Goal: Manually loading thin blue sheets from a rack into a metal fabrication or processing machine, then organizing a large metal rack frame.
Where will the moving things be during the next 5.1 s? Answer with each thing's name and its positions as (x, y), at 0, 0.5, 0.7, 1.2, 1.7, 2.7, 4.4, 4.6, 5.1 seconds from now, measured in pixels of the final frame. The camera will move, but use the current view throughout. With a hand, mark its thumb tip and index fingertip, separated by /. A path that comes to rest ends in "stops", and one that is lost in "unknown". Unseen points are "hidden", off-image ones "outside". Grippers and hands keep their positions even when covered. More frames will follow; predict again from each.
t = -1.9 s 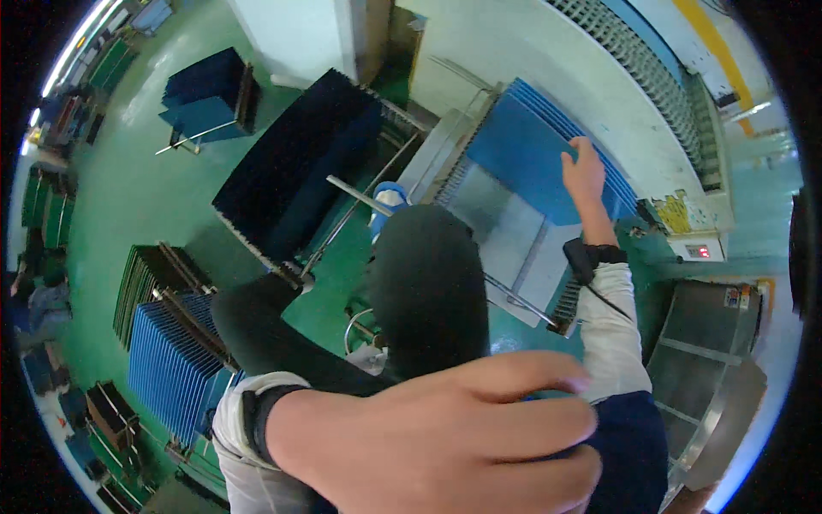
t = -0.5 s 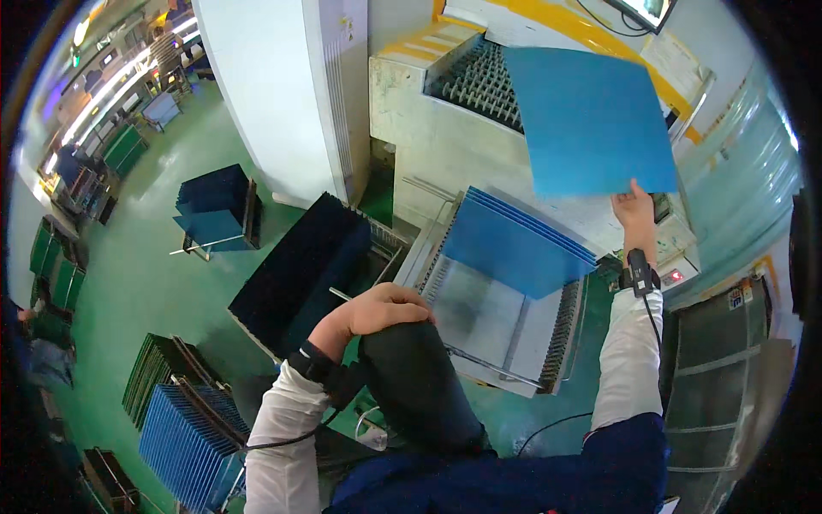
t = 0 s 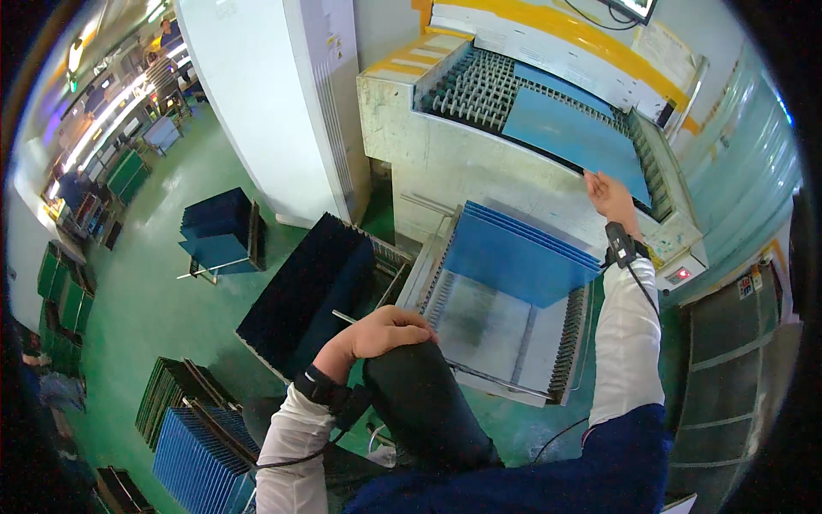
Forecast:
thin blue sheet: (573, 139) (578, 122) (572, 114) (570, 105) stops
thin blue sheet: (516, 261) (516, 261) (516, 261) (516, 261) (516, 261) (503, 257) (557, 164) (567, 155) (561, 143)
left hand: (425, 335)/(432, 341) (428, 335)/(436, 341) (425, 336)/(432, 340) (431, 336)/(437, 341) (428, 330)/(433, 339) (441, 315)/(442, 315) (441, 308)/(440, 305) (419, 319)/(424, 321) (415, 329)/(423, 340)
right hand: (601, 172)/(593, 172) (597, 146)/(603, 143) (574, 141)/(584, 134) (559, 137)/(568, 133) (523, 208)/(536, 183) (532, 233)/(533, 218) (598, 205)/(608, 190) (601, 224)/(606, 205) (599, 188)/(593, 189)

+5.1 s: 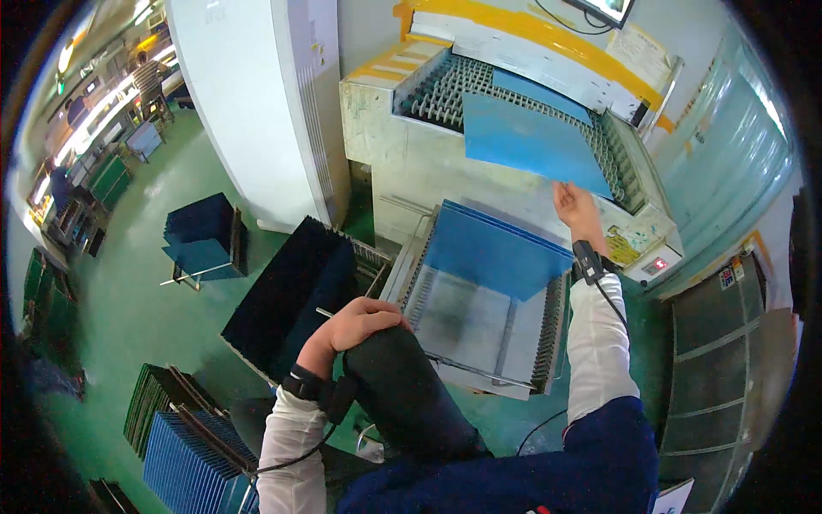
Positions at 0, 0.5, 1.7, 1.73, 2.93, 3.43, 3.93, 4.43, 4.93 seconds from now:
left hand: (397, 317)/(406, 329) (396, 317)/(406, 328) (399, 320)/(407, 331) (400, 318)/(408, 330) (417, 303)/(416, 308) (415, 307)/(416, 308) (414, 309)/(416, 310) stops
right hand: (571, 183)/(565, 184) (515, 154)/(520, 142) (508, 164)/(517, 151) (507, 172)/(516, 157) (505, 225)/(509, 216) stops

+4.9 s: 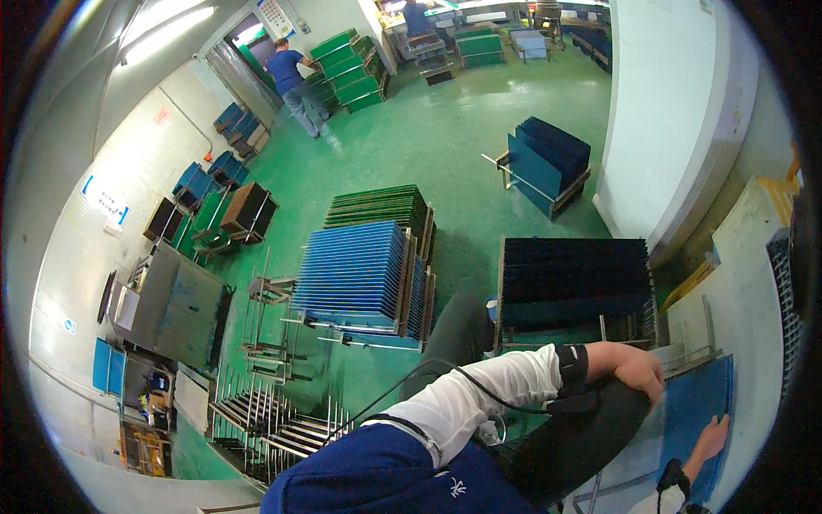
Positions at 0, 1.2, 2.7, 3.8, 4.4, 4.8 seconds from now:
left hand: (656, 403)/(646, 405) (656, 403)/(649, 407) (662, 403)/(654, 401) (667, 417)/(654, 417) (648, 404)/(638, 415) (646, 404)/(638, 414)

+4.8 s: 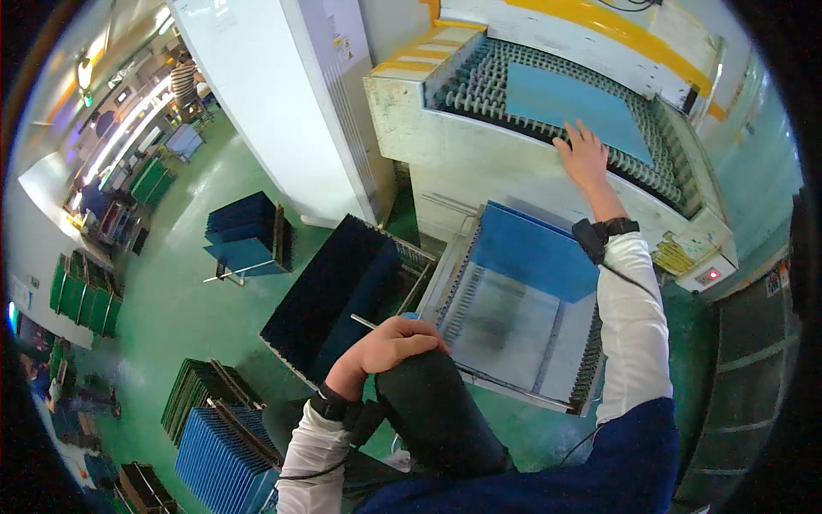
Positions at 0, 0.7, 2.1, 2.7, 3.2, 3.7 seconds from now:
left hand: (434, 343)/(444, 350) (449, 333)/(449, 339) (448, 332)/(448, 338) (453, 327)/(456, 329) (456, 315)/(457, 311) (445, 323)/(449, 321)
right hand: (560, 139)/(570, 123) (545, 164)/(537, 147) (547, 223)/(548, 211) (548, 221)/(549, 206) unknown

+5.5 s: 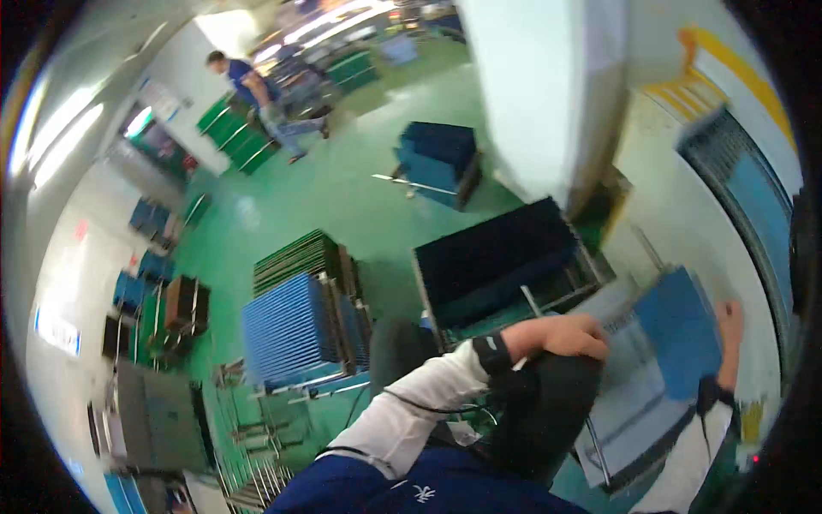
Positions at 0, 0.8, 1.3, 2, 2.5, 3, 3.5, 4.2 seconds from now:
thin blue sheet: (678, 332) (673, 323) (715, 301) (734, 303) (740, 309) (743, 291) (757, 249) (761, 235)
left hand: (604, 356)/(599, 362) (598, 349)/(594, 355) (602, 349)/(601, 347) (602, 342)/(604, 338) (596, 343)/(592, 343) (584, 345)/(581, 360) stops
right hand: (721, 303)/(724, 305) (698, 324)/(709, 309) (752, 288)/(763, 272) (754, 324)/(759, 320) (742, 351)/(733, 354) (743, 345)/(741, 343) (754, 282)/(748, 281) (747, 285)/(736, 281)

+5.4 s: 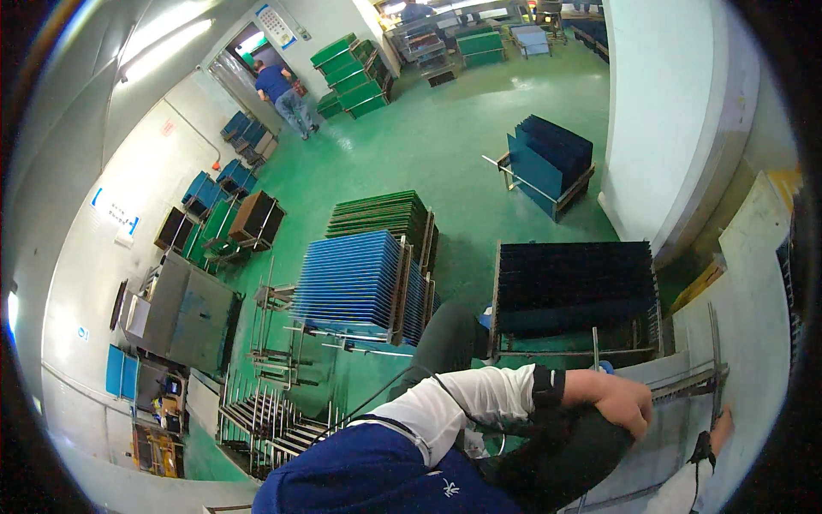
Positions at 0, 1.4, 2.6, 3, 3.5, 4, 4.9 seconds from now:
slotted metal rack frame: (652, 443) (652, 443) (652, 443) (652, 443) (648, 460) (650, 470) (683, 455)
left hand: (636, 435)/(631, 438) (639, 430)/(632, 430) (635, 414)/(631, 416) (641, 427)/(635, 420) (651, 387)/(650, 380) (652, 389)/(649, 392) (677, 343)/(686, 340)
right hand: (730, 403)/(719, 417) (658, 447)/(658, 446) (620, 459)/(619, 462) (599, 454)/(604, 454) outside outside outside

